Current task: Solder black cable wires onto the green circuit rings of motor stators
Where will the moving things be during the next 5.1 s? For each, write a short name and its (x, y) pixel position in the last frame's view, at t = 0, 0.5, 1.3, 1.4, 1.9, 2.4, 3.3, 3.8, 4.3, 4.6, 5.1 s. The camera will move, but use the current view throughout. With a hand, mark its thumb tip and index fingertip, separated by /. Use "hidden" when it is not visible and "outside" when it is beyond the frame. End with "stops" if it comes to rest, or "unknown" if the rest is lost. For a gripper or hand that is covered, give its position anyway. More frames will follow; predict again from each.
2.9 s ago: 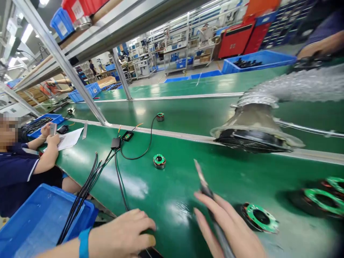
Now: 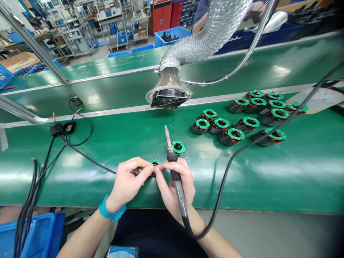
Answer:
soldering iron with grey handle: (178, 188) (183, 187) (174, 181) (173, 180) (172, 184) (212, 217) (211, 217) (215, 209) (214, 202) (215, 202) (219, 197)
black cable with junction box: (86, 157) (91, 161) (84, 164) (84, 164) (90, 159) (97, 159) (97, 158) (98, 155) (100, 151) (100, 151) (101, 147)
left hand: (156, 166)/(155, 171) (157, 172)/(157, 179) (149, 168)/(145, 177) (149, 167)/(146, 176) (153, 168)/(154, 170) (154, 168)/(154, 171) (155, 168)/(155, 171) (155, 168)/(154, 172) stops
right hand: (158, 170)/(162, 168) (163, 173)/(167, 167) (156, 176)/(157, 161) (156, 175)/(156, 160) (152, 176)/(160, 159) (197, 198)/(185, 200) (197, 199)/(186, 200) (200, 192)/(189, 194) (196, 186)/(186, 190) (198, 185)/(188, 190) (201, 180)/(188, 184)

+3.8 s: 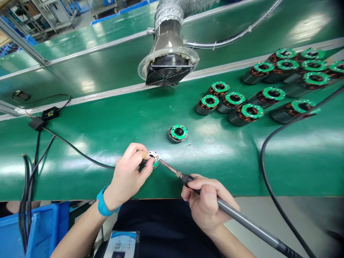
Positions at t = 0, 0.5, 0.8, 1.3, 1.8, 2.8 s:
soldering iron with grey handle: (219, 203) (219, 196) (220, 197) (224, 190) stops
black cable with junction box: (80, 152) (80, 147) (80, 147) (80, 142) (82, 139) (82, 137)
right hand: (201, 183)/(189, 186) (198, 177)/(186, 182) (199, 177)/(188, 183) (203, 171)/(188, 175) (199, 171)/(187, 177) (203, 170)/(189, 175)

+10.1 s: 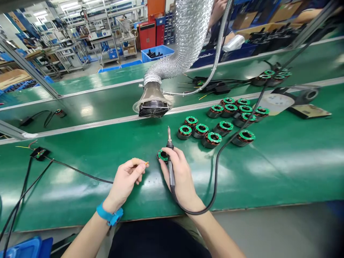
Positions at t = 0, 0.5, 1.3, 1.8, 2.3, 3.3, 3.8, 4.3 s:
soldering iron with grey handle: (171, 171) (171, 188) (169, 190) (166, 194) (170, 190) (208, 214) (211, 210) (209, 205)
motor stator with green circuit ring: (163, 156) (152, 178) (147, 177) (147, 177) (150, 178) (152, 182) stops
black cable with junction box: (82, 173) (79, 173) (79, 176) (81, 178) (79, 189) (86, 185) (87, 186) (90, 184)
left hand: (147, 163)/(146, 168) (148, 173)/(147, 176) (147, 179)/(147, 182) (146, 171)/(144, 174) (147, 175)/(148, 180) (149, 182)/(149, 183) stops
right hand: (165, 159)/(161, 149) (152, 187)/(153, 170) (151, 177)/(156, 173) (149, 178)/(154, 180) (150, 184)/(155, 170) (196, 196)/(181, 203) (201, 191)/(185, 201) (197, 187)/(181, 196)

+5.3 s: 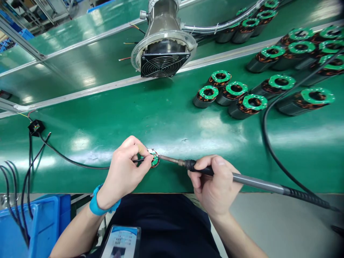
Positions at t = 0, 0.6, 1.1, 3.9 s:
soldering iron with grey handle: (231, 177) (227, 177) (223, 189) hidden
motor stator with green circuit ring: (153, 158) (153, 158) (153, 158) (57, 50)
left hand: (150, 155)/(151, 162) (150, 153)/(149, 163) (150, 153)/(150, 162) (67, 53)/(65, 60)
right hand: (215, 154)/(195, 168) (211, 154)/(189, 167) (202, 166)/(184, 175) unknown

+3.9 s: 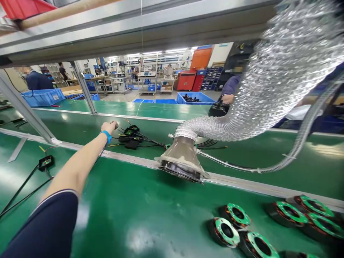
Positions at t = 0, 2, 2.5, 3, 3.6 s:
motor stator with green circuit ring: (114, 125) (88, 119) (88, 119) (88, 119) hidden
motor stator with green circuit ring: hidden (151, 148) (134, 156) (181, 212) (181, 212)
motor stator with green circuit ring: hidden (152, 141) (135, 147) (197, 209) (197, 209)
left hand: (119, 124)/(115, 126) (154, 154)/(151, 141) (137, 164)/(135, 153) (154, 177)/(153, 167) (148, 136)/(145, 130)

